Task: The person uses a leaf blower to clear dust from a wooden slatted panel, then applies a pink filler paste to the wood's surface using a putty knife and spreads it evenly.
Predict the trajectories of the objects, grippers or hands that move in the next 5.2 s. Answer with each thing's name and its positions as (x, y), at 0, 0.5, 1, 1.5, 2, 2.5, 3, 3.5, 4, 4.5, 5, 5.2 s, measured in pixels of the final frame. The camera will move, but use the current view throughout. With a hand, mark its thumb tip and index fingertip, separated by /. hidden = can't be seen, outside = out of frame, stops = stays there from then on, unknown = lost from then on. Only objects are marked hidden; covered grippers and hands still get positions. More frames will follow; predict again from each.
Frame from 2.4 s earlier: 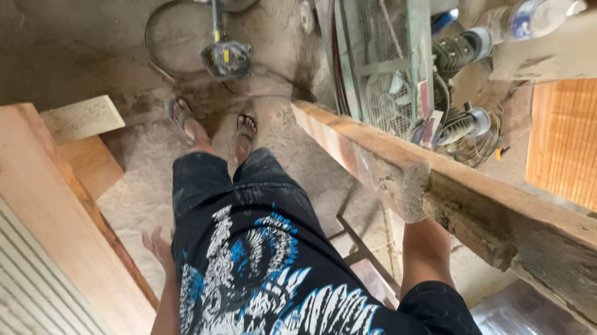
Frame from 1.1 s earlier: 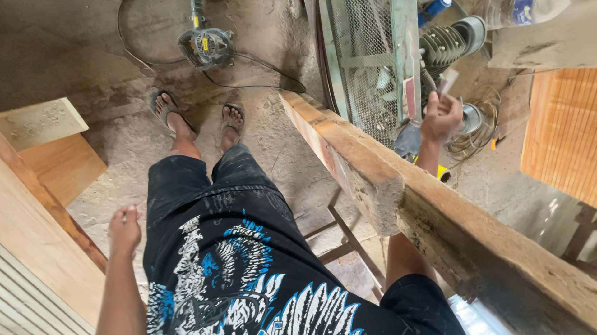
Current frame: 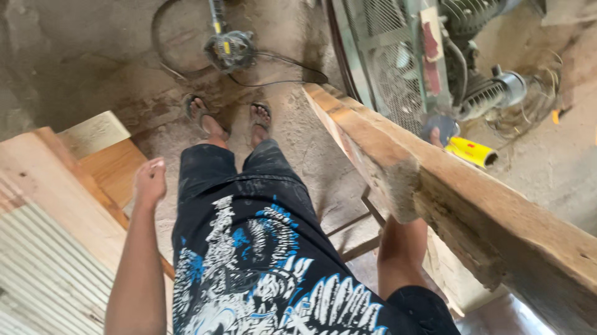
wide dark scraper with wooden grip: (438, 128) (310, 163) (116, 166) (38, 209) outside outside outside hidden hidden hidden hidden hidden
left hand: (163, 162)/(163, 159) (196, 168)/(194, 163) (110, 187)/(118, 177) (68, 224)/(50, 214) outside outside outside unknown
right hand: (430, 107)/(429, 133) (292, 128)/(299, 116) (131, 154)/(125, 136) (43, 205)/(18, 175) outside outside outside unknown

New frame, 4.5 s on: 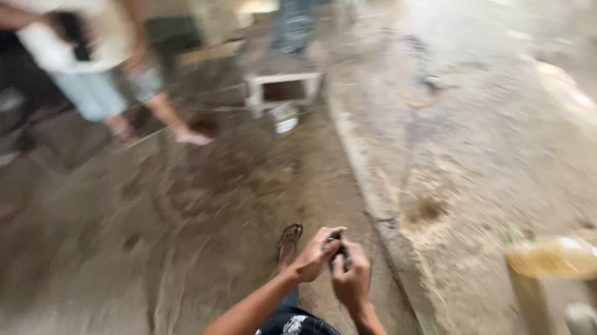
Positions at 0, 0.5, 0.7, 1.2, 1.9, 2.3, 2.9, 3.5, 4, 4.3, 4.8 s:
wide dark scraper with wooden grip: (334, 244) (356, 139) (381, 110) (452, 52) outside outside outside outside outside outside outside
metal scraper with black grip: (341, 256) (360, 138) (390, 105) (484, 40) outside outside outside outside outside outside outside
left hand: (335, 245)/(341, 231) (358, 134)/(361, 133) (382, 108)/(383, 108) (453, 41)/(447, 52) outside outside outside outside outside outside outside
right hand: (339, 256)/(338, 241) (363, 141)/(364, 131) (387, 110)/(389, 103) (486, 35)/(483, 32) outside outside outside outside outside outside outside

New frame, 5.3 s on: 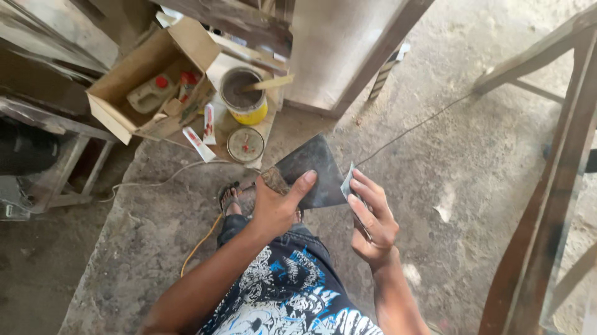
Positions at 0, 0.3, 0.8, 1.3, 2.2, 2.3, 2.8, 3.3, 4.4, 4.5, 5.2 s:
wide dark scraper with wooden grip: (306, 174) (275, 150) (249, 184) (96, 138) (225, 147) (207, 143) (193, 175) (194, 169) (232, 67) (236, 58) (221, 67)
metal scraper with black grip: (351, 188) (327, 165) (302, 185) (222, 186) (246, 144) hidden hidden hidden hidden hidden hidden
long wooden stirring stick: (267, 85) (267, 85) (267, 85) (267, 85) (267, 85) (267, 85) (273, 74) (276, 84) (320, 25) (318, 33) (283, 69)
left hand: (311, 175)/(308, 160) (276, 155)/(278, 139) (250, 186)/(255, 175) (103, 154)/(88, 138) (202, 149)/(208, 161) (188, 150)/(197, 160) (177, 182)/(190, 199) (179, 180)/(194, 188) (211, 63)/(225, 85) (210, 58)/(227, 78) (195, 66)/(207, 87)
right hand: (356, 210)/(347, 195) (342, 188)/(329, 177) (289, 179)/(308, 166) (217, 173)/(228, 165) (238, 161)/(233, 153) (253, 143)/(249, 143) (275, 75)/(275, 74) (281, 74)/(280, 80) (358, 11)/(346, 19) (355, 22)/(343, 28) (308, 90)/(300, 73)

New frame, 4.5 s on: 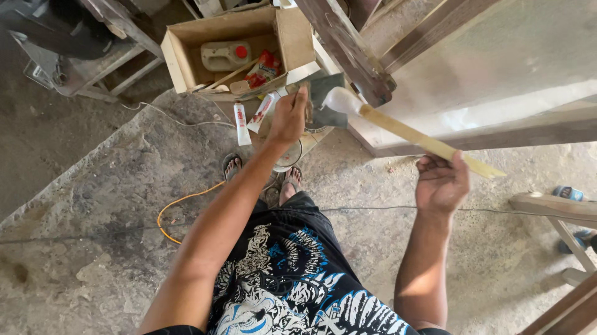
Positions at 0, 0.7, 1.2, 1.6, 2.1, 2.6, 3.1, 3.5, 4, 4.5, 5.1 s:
wide dark scraper with wooden grip: (324, 101) (305, 103) (289, 103) (301, 109) (283, 180) (305, 219) (249, 216) (251, 206) (255, 213) (250, 213) (251, 215)
metal scraper with black grip: hidden hidden hidden hidden (268, 157) (311, 178) (325, 179) (316, 167) (298, 163) (293, 157) (294, 163)
long wooden stirring stick: (417, 137) (365, 161) (381, 185) (417, 158) (341, 118) stops
left hand: (301, 89)/(304, 113) (282, 88)/(281, 113) (265, 95)/(270, 119) (277, 100)/(280, 123) (265, 167)/(272, 180) (293, 203)/(299, 213) (240, 204)/(250, 198) (238, 199)/(240, 202) (242, 208)/(249, 217) (237, 207)/(240, 219) (237, 207)/(245, 217)
right hand: (459, 153)/(443, 149) (376, 199)/(379, 178) (393, 211)/(394, 201) (443, 195)/(453, 180) (349, 135)/(353, 134) (316, 191)/(313, 189) (332, 182)/(329, 180) (318, 168)/(321, 163) (304, 170)/(298, 160) (301, 166)/(292, 155) (301, 173)/(294, 157)

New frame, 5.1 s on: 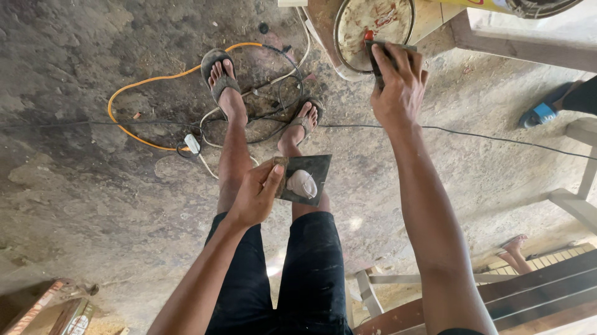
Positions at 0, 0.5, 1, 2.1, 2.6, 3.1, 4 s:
wide dark scraper with wooden grip: (303, 179) (304, 178) (302, 182) outside hidden hidden hidden
right hand: (379, 82)/(377, 48) (392, 74)/(386, 48) (375, 84)/(370, 55) unknown

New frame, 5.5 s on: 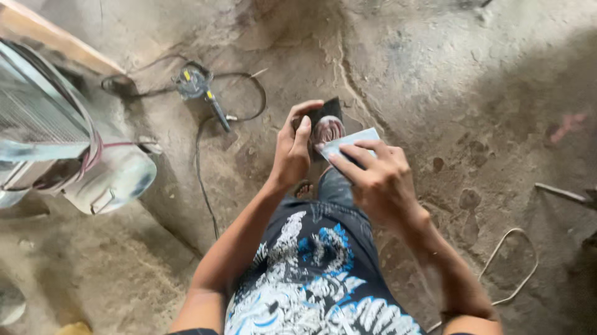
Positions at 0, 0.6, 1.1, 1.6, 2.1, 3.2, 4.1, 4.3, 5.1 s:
wide dark scraper with wooden grip: (324, 128) outside outside outside outside outside outside outside outside
metal scraper with black grip: (351, 145) outside outside outside outside outside outside outside outside
left hand: (305, 119)/(318, 106) outside outside outside outside outside outside outside outside
right hand: (344, 165)/(337, 149) outside outside outside outside outside outside outside outside

